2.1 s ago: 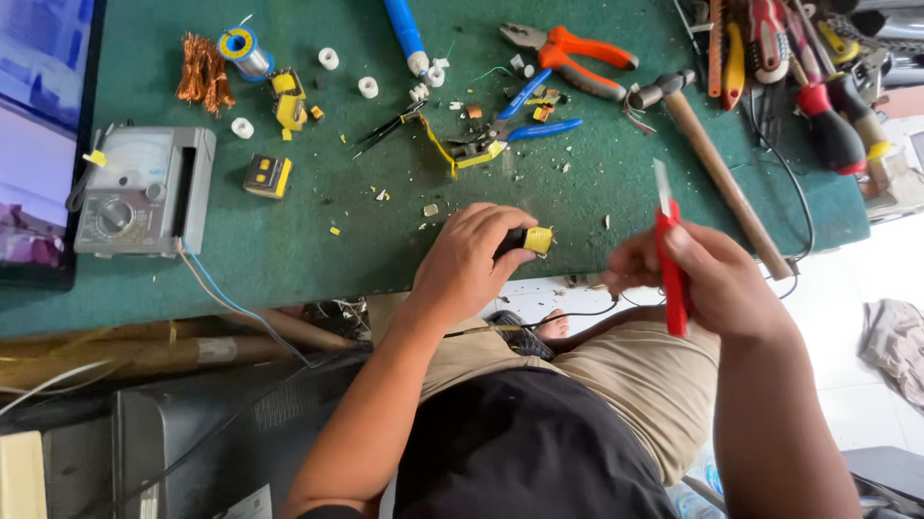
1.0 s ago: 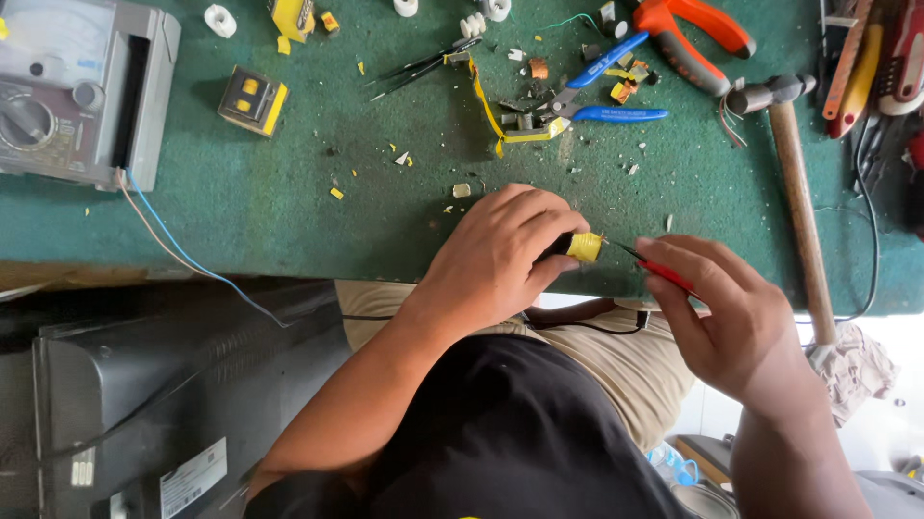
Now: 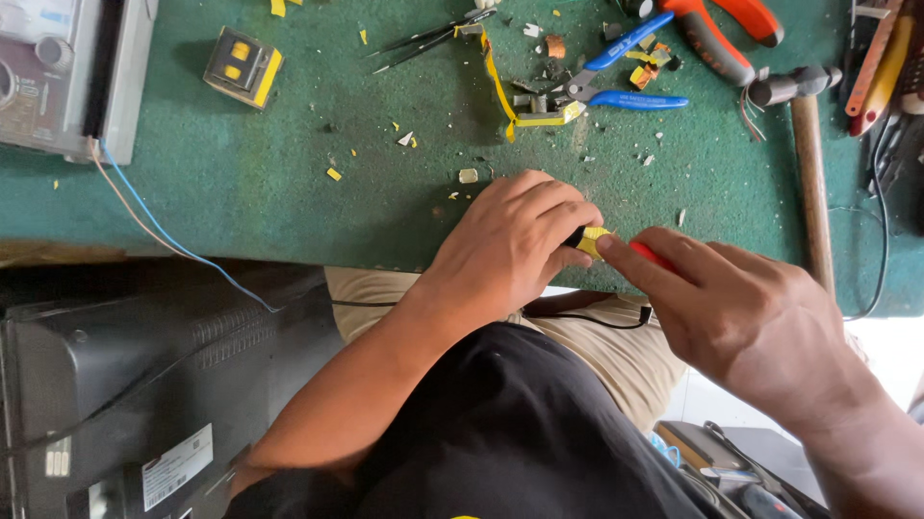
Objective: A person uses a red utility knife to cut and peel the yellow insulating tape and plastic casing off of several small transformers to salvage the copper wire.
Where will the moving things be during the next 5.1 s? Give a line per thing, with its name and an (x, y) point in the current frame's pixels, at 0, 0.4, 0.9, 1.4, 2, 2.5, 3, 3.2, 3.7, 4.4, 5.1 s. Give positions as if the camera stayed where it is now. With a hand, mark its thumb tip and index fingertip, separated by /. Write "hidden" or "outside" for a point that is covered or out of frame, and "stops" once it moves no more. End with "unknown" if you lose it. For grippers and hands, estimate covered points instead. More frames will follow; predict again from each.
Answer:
red utility knife: (647, 255) (655, 257) (661, 260) (668, 268) (661, 261) (633, 275) (657, 277) (656, 278) (625, 283) (640, 288) (641, 284)
right hand: (663, 268)/(606, 247) (672, 272)/(611, 248) (672, 273)/(623, 253) (699, 282)/(630, 259) (696, 299)/(626, 249) (633, 290)/(624, 260) (630, 295)/(617, 266) (628, 298)/(617, 266) (620, 291)/(611, 261) (622, 294)/(616, 251) (636, 299)/(610, 240)

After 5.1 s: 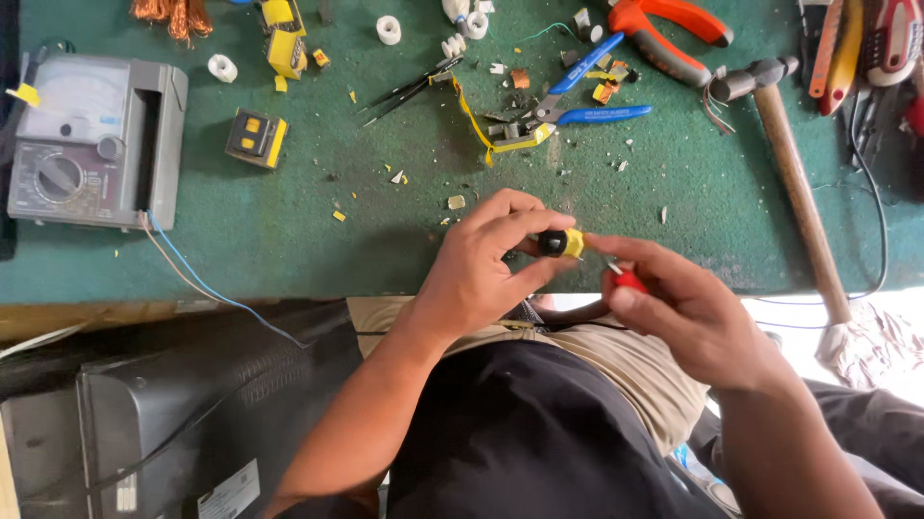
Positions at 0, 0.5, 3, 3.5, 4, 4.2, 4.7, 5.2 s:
red utility knife: (625, 283) (626, 256) hidden hidden (669, 77) (681, 63) (716, 63) (702, 67)
small yellow-taped transformer coil on black bobbin: (563, 244) (563, 250) hidden hidden (486, 106) (552, 98) (587, 92) (564, 80)
wide strip of yellow insulating tape: hidden hidden hidden hidden hidden (598, 80) (607, 75) (601, 48)
right hand: (620, 297)/(592, 245) (589, 249)/(594, 208) (604, 101)/(586, 65) (607, 98)/(590, 74) (626, 96)/(636, 77) (623, 84)/(656, 33) (638, 45)/(701, 33) (606, 94)/(673, 41)

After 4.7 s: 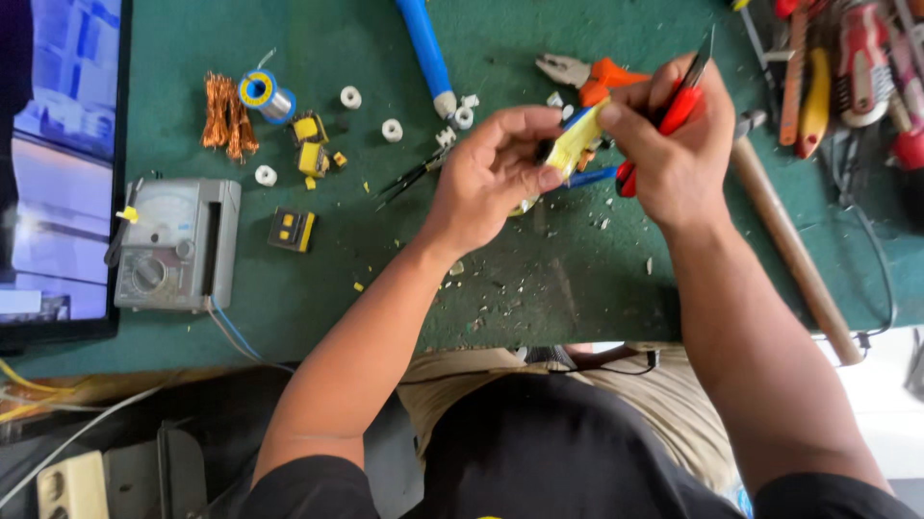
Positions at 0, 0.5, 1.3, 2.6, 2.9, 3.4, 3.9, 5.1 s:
red utility knife: (674, 115) (656, 123) (626, 137) (608, 153) (604, 157) (639, 126) (651, 134) (655, 135)
small yellow-taped transformer coil on black bobbin: (557, 153) (538, 144) (549, 151) (557, 162) (549, 164) (561, 153) stops
wide strip of yellow insulating tape: (579, 134) (565, 116) (563, 136) (565, 151) (559, 150) (575, 132) (586, 126) (587, 125)
left hand: (570, 175)/(554, 111) (545, 159)/(534, 119) (541, 151)/(542, 137) (554, 163)/(540, 161) (541, 158)/(540, 154) (540, 154)/(534, 137) (582, 175)/(563, 133) (575, 176)/(557, 136)
right hand: (603, 106)/(655, 92) (574, 153)/(629, 103) (549, 159)/(570, 120) (564, 154)/(561, 141) (562, 153)/(562, 142) (581, 120)/(580, 110) (597, 118)/(597, 121) (609, 109)/(603, 113)

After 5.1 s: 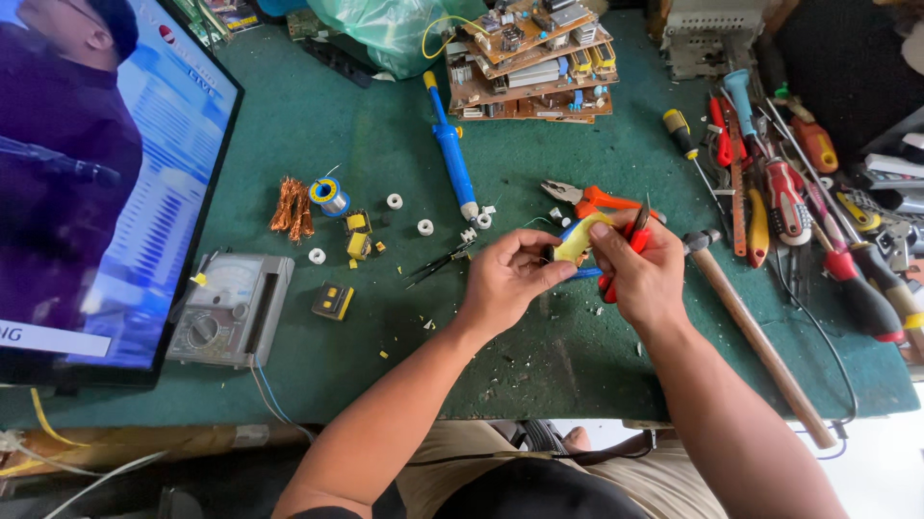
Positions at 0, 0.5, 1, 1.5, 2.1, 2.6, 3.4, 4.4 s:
red utility knife: (634, 245) (746, 204) (648, 227) (639, 259) (646, 258) (651, 251) (608, 261) (619, 256)
small yellow-taped transformer coil on black bobbin: (564, 252) (563, 259) (548, 252) (560, 259) (547, 251) (553, 248) (542, 242) (491, 222)
wide strip of yellow insulating tape: (582, 235) (718, 178) (596, 244) (575, 258) stops
left hand: (574, 272)/(559, 242) (569, 278)/(565, 247) (556, 274)/(546, 231) (566, 276)/(552, 240) (562, 270)/(538, 233) (555, 267)/(545, 237) (540, 250)/(520, 210) (475, 209)/(488, 211)
right hand: (598, 225)/(594, 228) (713, 173)/(728, 176) (622, 235)/(611, 218) (587, 259)/(590, 249) (603, 247)/(603, 245) (612, 233)/(611, 231) (555, 279)/(566, 251) (588, 258)/(584, 255)

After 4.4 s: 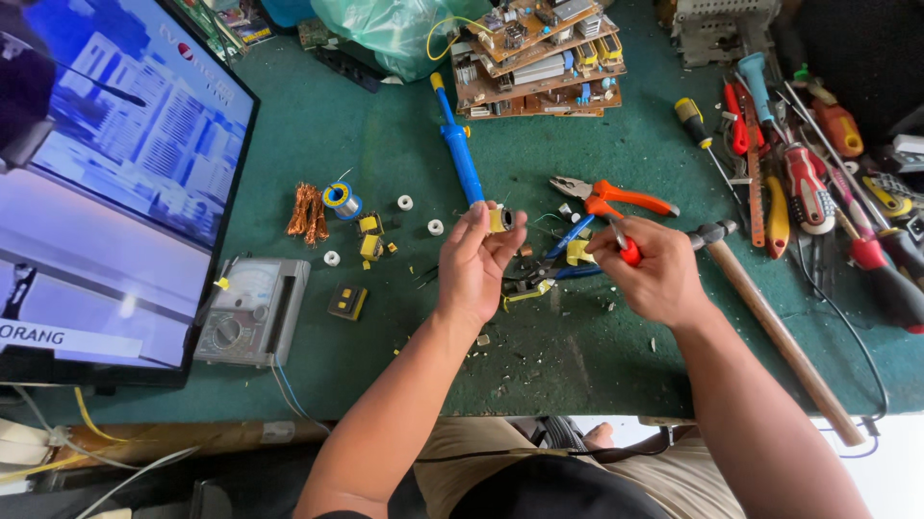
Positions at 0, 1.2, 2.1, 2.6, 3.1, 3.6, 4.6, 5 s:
red utility knife: (628, 249) (743, 205) (572, 209) (609, 240) (613, 232) (600, 235) (612, 233) (622, 226)
small yellow-taped transformer coil on black bobbin: (498, 219) (349, 197) (461, 186) (557, 230) (565, 229) (555, 230) (548, 235) (548, 241)
left hand: (482, 207)/(496, 208) (318, 191)/(342, 190) (460, 204)/(452, 167) (543, 248)/(537, 207) (551, 253)/(542, 227) (540, 237)/(538, 231) (538, 242)/(546, 214) (538, 238)/(538, 194)
right hand: (597, 252)/(592, 249) (707, 181)/(709, 171) (539, 216)/(552, 175) (561, 261)/(570, 209) (557, 248)/(582, 222) (554, 243)/(561, 224) (557, 243)/(568, 224) (568, 235)/(583, 209)

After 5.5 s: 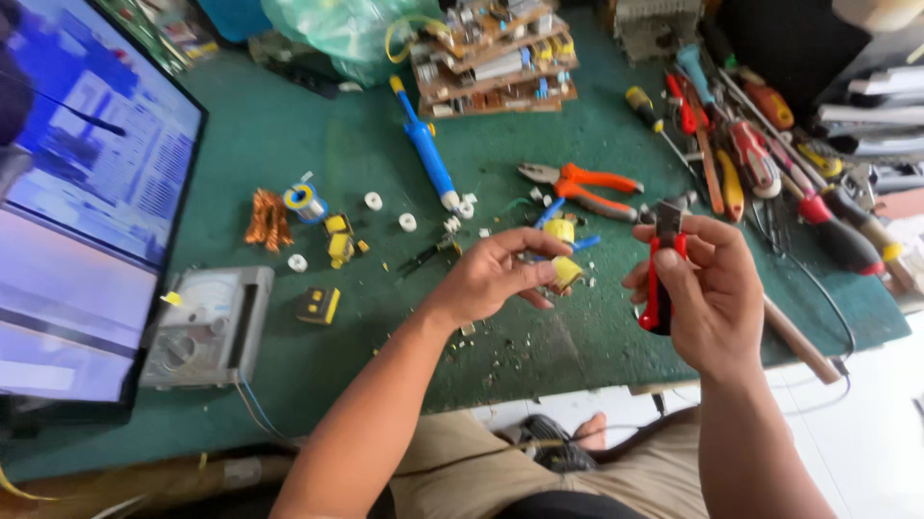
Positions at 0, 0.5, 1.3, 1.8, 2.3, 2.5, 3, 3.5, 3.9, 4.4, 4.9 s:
red utility knife: (664, 270) (649, 346) (657, 323) (633, 331) (649, 317) (667, 309) (691, 305) (680, 316) (666, 298) (689, 311) (695, 304)
small yellow-taped transformer coil on black bobbin: (564, 271) (574, 316) (576, 298) (586, 304) (592, 303) (593, 294) (582, 284) (607, 315) (605, 301) (604, 293) (610, 291)
left hand: (552, 271)/(567, 254) (577, 302)/(560, 309) (569, 314)/(572, 287) (588, 322)/(587, 299) (588, 321)/(592, 291) (590, 310)/(587, 288) (573, 297)/(575, 275) (583, 322)/(610, 327) (585, 318)/(602, 306) (596, 301)/(606, 291) (595, 304)/(611, 319)
right hand: (667, 253)/(676, 232) (639, 351)/(640, 323) (645, 330)/(645, 310) (600, 323)/(596, 309) (619, 311)/(621, 308) (628, 294)/(633, 300) (641, 303)/(663, 298) (633, 324)/(621, 304) (619, 290)/(605, 291) (627, 308)/(638, 286) (640, 290)/(646, 288)

